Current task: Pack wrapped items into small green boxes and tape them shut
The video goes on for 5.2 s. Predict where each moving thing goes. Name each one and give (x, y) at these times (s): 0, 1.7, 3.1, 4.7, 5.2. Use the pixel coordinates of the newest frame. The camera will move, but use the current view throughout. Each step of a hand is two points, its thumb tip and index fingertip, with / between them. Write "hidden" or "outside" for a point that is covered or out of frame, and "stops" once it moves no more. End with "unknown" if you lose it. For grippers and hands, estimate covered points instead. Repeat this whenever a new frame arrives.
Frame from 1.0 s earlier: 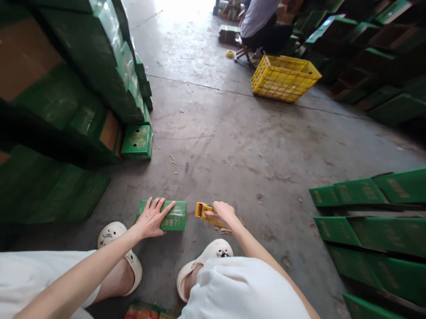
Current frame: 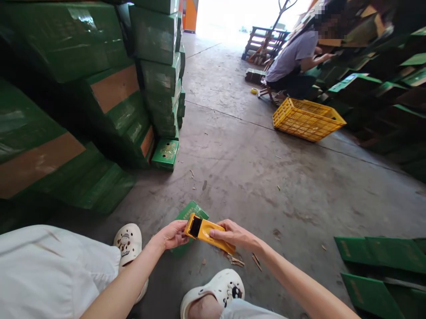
small green cardboard box: (188, 226) (186, 228) (177, 217) (180, 219) (177, 202)
yellow tape dispenser: (208, 232) (213, 250) (212, 244) (200, 236) (174, 208)
left hand: (192, 222)/(190, 224) (175, 219)/(177, 204) (170, 223)/(167, 200) (175, 236)/(167, 210) (169, 227)/(159, 204)
right hand: (209, 232)/(216, 241) (208, 247)/(214, 260) (211, 243)/(213, 255) (196, 235)/(201, 248) (166, 202)/(172, 211)

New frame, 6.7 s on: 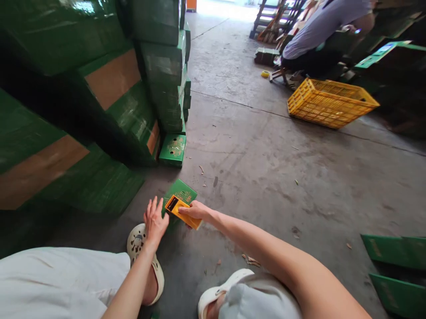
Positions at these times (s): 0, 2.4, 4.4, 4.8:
small green cardboard box: (178, 198) (185, 207) (171, 145) (171, 145)
yellow tape dispenser: (182, 212) hidden (235, 228) (235, 228)
left hand: (165, 212)/(162, 198) (177, 210)/(176, 210) (220, 231)/(218, 225) (254, 264)/(244, 251)

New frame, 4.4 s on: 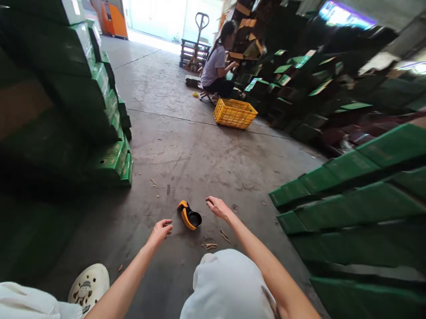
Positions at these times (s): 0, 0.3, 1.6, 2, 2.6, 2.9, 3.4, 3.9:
stack of open green boxes: (353, 211) (353, 211) (353, 211) (353, 211) (360, 218) (349, 223) (344, 223) (362, 231)
left hand: (173, 226)/(172, 222) (199, 238)/(194, 233) (229, 260)/(224, 253) (252, 243)/(250, 239) (293, 220)/(294, 216) (298, 218)/(299, 218) (290, 218)/(289, 221) (276, 227)/(277, 231)

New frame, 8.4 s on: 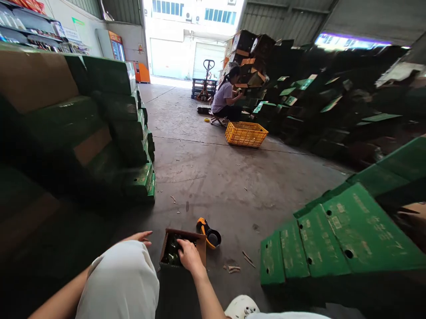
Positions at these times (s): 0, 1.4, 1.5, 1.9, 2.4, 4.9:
left hand: (156, 242)/(157, 233) (173, 251)/(179, 251) (173, 252)/(179, 251) (155, 217)/(164, 215) (187, 257)/(186, 256) (174, 250)/(169, 244)

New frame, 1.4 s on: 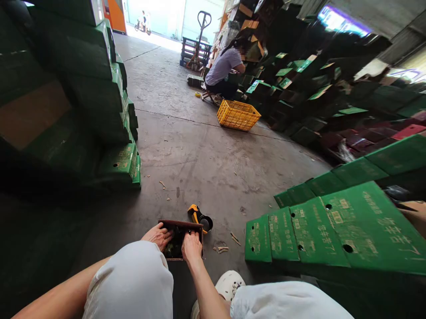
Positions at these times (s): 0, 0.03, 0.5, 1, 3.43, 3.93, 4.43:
small green cardboard box: (180, 240) (180, 240) (177, 243) (179, 245) (177, 243) (177, 247) (176, 253)
left hand: (166, 242)/(172, 241) (166, 243)/(172, 241) (146, 214)/(156, 209) (182, 250)/(180, 247) (167, 241)/(161, 234) (173, 223)/(168, 222) unknown

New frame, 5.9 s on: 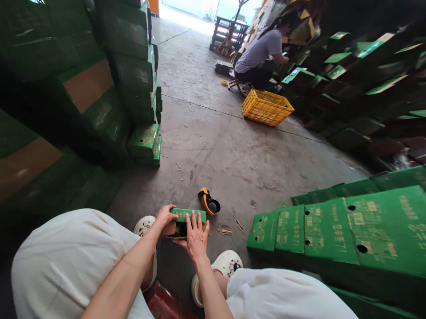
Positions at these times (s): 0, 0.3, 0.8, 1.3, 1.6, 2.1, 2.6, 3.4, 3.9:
small green cardboard box: (184, 224) (183, 223) (185, 224) (185, 223) (190, 213) (187, 211) (189, 210) (191, 211) (195, 213)
left hand: (176, 218)/(176, 208) (175, 217)/(175, 207) (173, 241)/(183, 211) (172, 235)/(184, 209) (175, 223)/(191, 201) (181, 220)/(190, 200) (181, 222)/(190, 200) stops
right hand: (177, 236)/(187, 213) (177, 224)/(183, 206) (179, 224)/(183, 208) (189, 239)/(186, 209) (190, 227)/(193, 201) (183, 223)/(192, 201) (184, 219)/(193, 200) (201, 207)/(201, 201) (209, 199)/(211, 202)

